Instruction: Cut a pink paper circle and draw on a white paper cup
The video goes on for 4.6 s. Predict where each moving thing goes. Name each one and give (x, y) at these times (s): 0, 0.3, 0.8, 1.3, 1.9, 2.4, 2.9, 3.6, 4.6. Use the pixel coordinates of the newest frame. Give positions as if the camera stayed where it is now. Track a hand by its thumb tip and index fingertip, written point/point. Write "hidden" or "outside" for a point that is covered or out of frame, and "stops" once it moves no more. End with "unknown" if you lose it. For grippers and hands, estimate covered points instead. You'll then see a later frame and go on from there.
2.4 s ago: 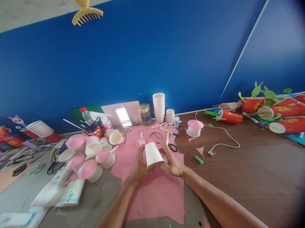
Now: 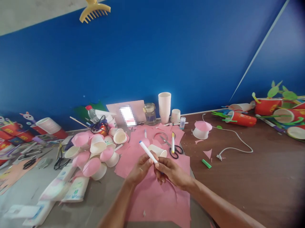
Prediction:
white marker with dark blue cap: (149, 153) (148, 154) (125, 150) (152, 156) (159, 165) (162, 163) (165, 159) (167, 154) (171, 153)
left hand: (151, 159)/(156, 161) (151, 161)/(154, 164) (122, 142)/(128, 145) (150, 157)/(156, 158) (157, 165)/(165, 168) (157, 164)/(165, 168) (157, 161)/(166, 171) (159, 161)/(150, 145) (158, 162)/(152, 143)
right hand: (155, 163)/(156, 171) (153, 167)/(157, 178) (154, 173)/(150, 180) (167, 147)/(162, 145) (171, 147)/(171, 151) (173, 148)/(172, 151) (168, 159)/(164, 159) (165, 155)/(158, 147) (167, 156)/(163, 146)

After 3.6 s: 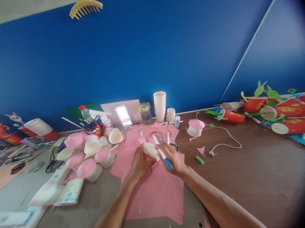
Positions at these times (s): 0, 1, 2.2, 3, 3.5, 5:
white marker with dark blue cap: (162, 153) (165, 151) (170, 156) (170, 152) (169, 156) (174, 153)
right hand: (160, 154)/(153, 146) (162, 155)/(157, 144) (160, 153)/(160, 156) (163, 148)/(162, 154) (160, 153)/(160, 157) (165, 150)/(162, 152)

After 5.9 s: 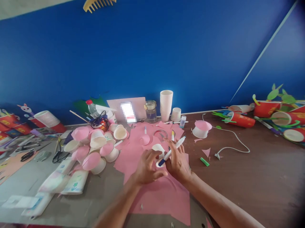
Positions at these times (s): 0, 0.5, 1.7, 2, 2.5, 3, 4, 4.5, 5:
white paper cup: (159, 154) (160, 165) (160, 165) (160, 165) (160, 165) (160, 165) (160, 165) (161, 150) (155, 156)
white marker with dark blue cap: (171, 151) (191, 139) (168, 148) (169, 149) (169, 147) (169, 144) (178, 131) stops
left hand: (167, 171)/(162, 155) (150, 154)/(154, 150) (155, 155)/(157, 153) (156, 156)/(159, 155) (153, 154)/(157, 152) (150, 154)/(152, 148) (141, 146)/(145, 143) (161, 163)/(151, 140) (158, 159)/(149, 140)
right hand: (169, 154)/(165, 140) (180, 140)/(181, 137) (176, 139)/(168, 148) (172, 143)/(165, 151) (168, 150)/(160, 151) (175, 139)/(173, 141) (170, 146)/(166, 135) (166, 147)/(160, 145) (171, 142)/(171, 137)

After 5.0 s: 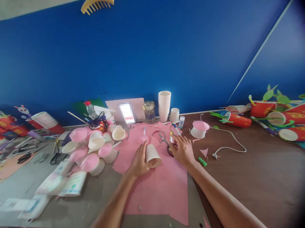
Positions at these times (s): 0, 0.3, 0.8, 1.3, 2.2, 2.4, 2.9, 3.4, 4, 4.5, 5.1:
white marker with lavender cap: (144, 131) (144, 131) (144, 131) (145, 129) (161, 146) (158, 146) (159, 146) (139, 137) (147, 143) (149, 146) (140, 147)
white marker with yellow cap: (171, 137) (167, 139) (158, 142) stops
black-handled scissors: (169, 146) (166, 144) (160, 147) (169, 146) stops
left hand: (156, 159)/(147, 141) (160, 164)/(151, 142) (161, 166)/(153, 143) (160, 169)/(152, 144) (149, 160)/(149, 146) (152, 159)/(150, 146) (148, 153)/(150, 153) (136, 146)/(139, 150) (140, 146)/(141, 144) (153, 155)/(153, 155) (146, 150)/(146, 147)
right hand: (169, 143)/(170, 137) (171, 144)/(171, 137) (162, 148)/(161, 145) (143, 130)/(144, 129) (163, 142)/(165, 144) (161, 142)/(163, 145) (168, 139)/(166, 142) unknown

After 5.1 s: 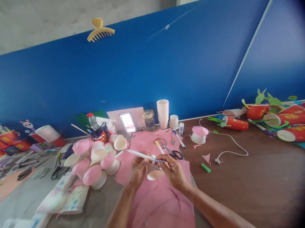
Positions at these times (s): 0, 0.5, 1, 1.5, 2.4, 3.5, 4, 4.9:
white paper cup: (154, 172) (154, 172) (154, 172) (163, 162) (164, 163) (160, 160) (157, 160) (153, 158)
white marker with lavender cap: (142, 156) (147, 157) (170, 146) (168, 146) (173, 153) (170, 152) (178, 154) (176, 167)
left hand: (148, 158)/(148, 156) (152, 159)/(152, 158) (157, 174)/(151, 150) (165, 174)/(152, 150) (170, 179)/(156, 151) (161, 177)/(149, 148) (161, 170)/(151, 151) (159, 165)/(148, 150)
right hand: (159, 163)/(156, 161) (159, 160)/(158, 161) (177, 145)/(175, 147) (178, 143)/(173, 145) (174, 152)/(167, 148) (163, 170)/(163, 147) (174, 151)/(169, 150) (163, 161)/(161, 163)

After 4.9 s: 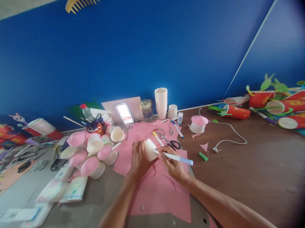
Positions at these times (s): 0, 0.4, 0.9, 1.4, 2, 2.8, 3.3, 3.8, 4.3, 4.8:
white marker with lavender cap: (173, 157) (172, 156) (173, 157) (173, 156) (172, 156) (176, 152) (176, 151) (173, 152) (175, 150) (176, 148)
right hand: (161, 152)/(159, 154) (160, 153)/(158, 155) (160, 152)/(157, 153) (161, 152)/(159, 154) (160, 153)/(158, 157) (163, 148)/(162, 151) (163, 148)/(162, 152) (161, 150)/(161, 155) (162, 147)/(162, 151) (163, 145)/(163, 148)

